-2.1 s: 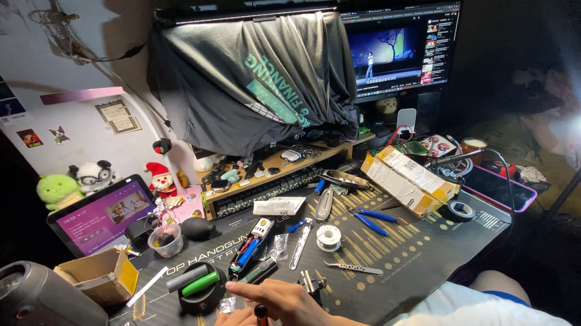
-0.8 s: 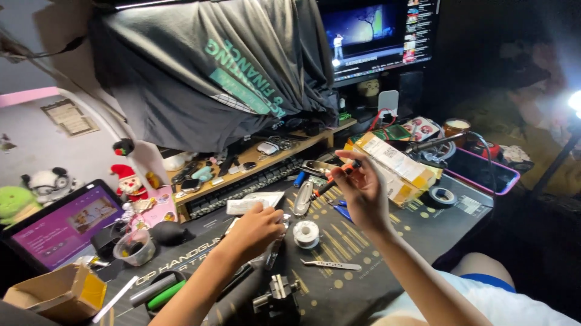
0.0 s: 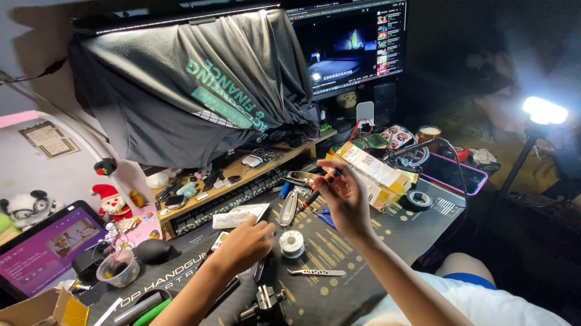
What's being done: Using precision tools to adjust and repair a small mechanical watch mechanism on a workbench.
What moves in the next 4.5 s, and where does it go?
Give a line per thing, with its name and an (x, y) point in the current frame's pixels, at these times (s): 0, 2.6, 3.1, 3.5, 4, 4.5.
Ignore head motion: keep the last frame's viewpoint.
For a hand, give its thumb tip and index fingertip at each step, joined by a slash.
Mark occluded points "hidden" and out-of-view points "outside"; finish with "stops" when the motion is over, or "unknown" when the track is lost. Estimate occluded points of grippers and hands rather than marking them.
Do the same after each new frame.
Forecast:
orange and black precision screwdriver: (319, 191) outside outside outside outside outside
right hand: (316, 179)/(318, 165) outside/(233, 309) outside/(234, 304) outside/(231, 300) outside/(222, 301) outside/(216, 299)

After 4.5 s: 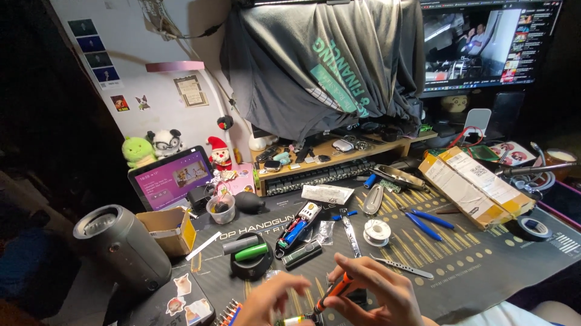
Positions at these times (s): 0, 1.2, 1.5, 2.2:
orange and black precision screwdriver: (333, 292) (313, 300) stops
left hand: (314, 322)/(311, 286) outside/(289, 317) outside/(290, 317) outside/(288, 317)
right hand: (329, 302)/(339, 255) (312, 307)/(310, 284) stops

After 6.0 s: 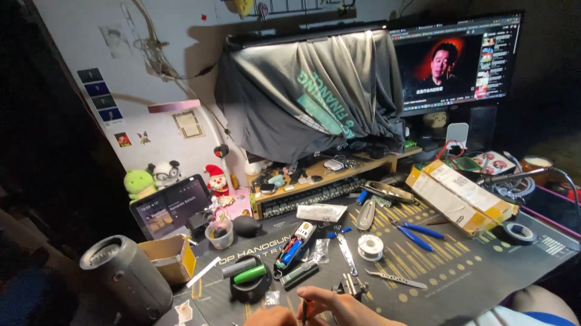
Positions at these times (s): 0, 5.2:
right hand: outside/(303, 286) (313, 323)/(306, 286)

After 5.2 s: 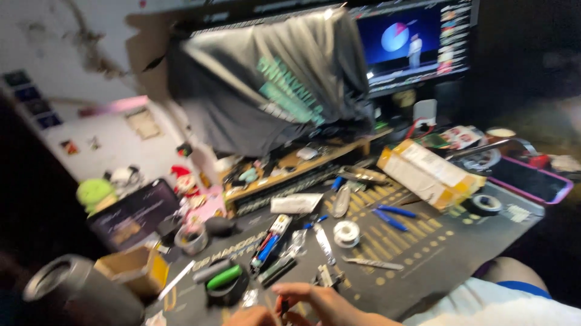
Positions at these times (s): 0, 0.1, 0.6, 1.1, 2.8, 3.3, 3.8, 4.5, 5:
left hand: (280, 321)/outside outside outside outside unknown
right hand: (287, 324)/(276, 288) outside/(275, 288) (282, 316)/(272, 290) (282, 315)/(272, 285) outside/(270, 293) (283, 322)/(268, 294) (288, 309)/(275, 290) (287, 311)/(276, 289) (283, 307)/(274, 284)

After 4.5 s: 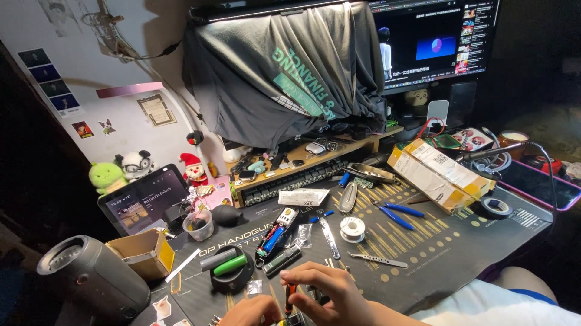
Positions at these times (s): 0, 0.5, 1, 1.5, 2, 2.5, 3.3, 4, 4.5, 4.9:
orange and black precision screwdriver: (290, 295) (289, 291) (290, 295) (288, 298) (289, 298) (305, 301) (313, 309) stops
right hand: (295, 297)/(284, 276) (291, 294)/(283, 271) (294, 293)/(282, 275) (294, 295)/(281, 278) (291, 297)/(283, 278) (301, 308)/(294, 295) (314, 311)/(335, 306) (322, 315)/(335, 306) (314, 314)/(341, 309) (323, 314)/(326, 305)

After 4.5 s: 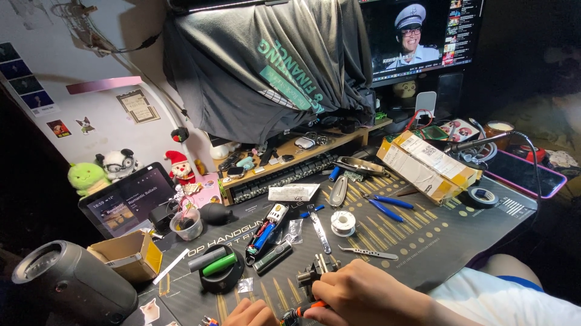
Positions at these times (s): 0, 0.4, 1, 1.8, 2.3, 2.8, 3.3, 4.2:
orange and black precision screwdriver: (308, 309) (306, 310) (306, 311) (306, 312) (306, 312) (305, 313) (315, 288) (370, 214)
small motor mechanism with yellow label: hidden hidden hidden hidden hidden hidden (276, 313) (234, 259)
left hand: (284, 314)/outside (285, 314)/outside (281, 313)/outside (280, 315)/outside (283, 317)/outside (279, 313)/outside (278, 311)/(260, 320) (235, 268)/(241, 255)
right hand: (307, 312)/(333, 305) (316, 311)/(318, 302) (308, 311)/(333, 309) (307, 317)/(325, 307) (310, 319)/(322, 308) (307, 316)/(326, 305) (314, 288)/(338, 287) (369, 213)/(381, 220)

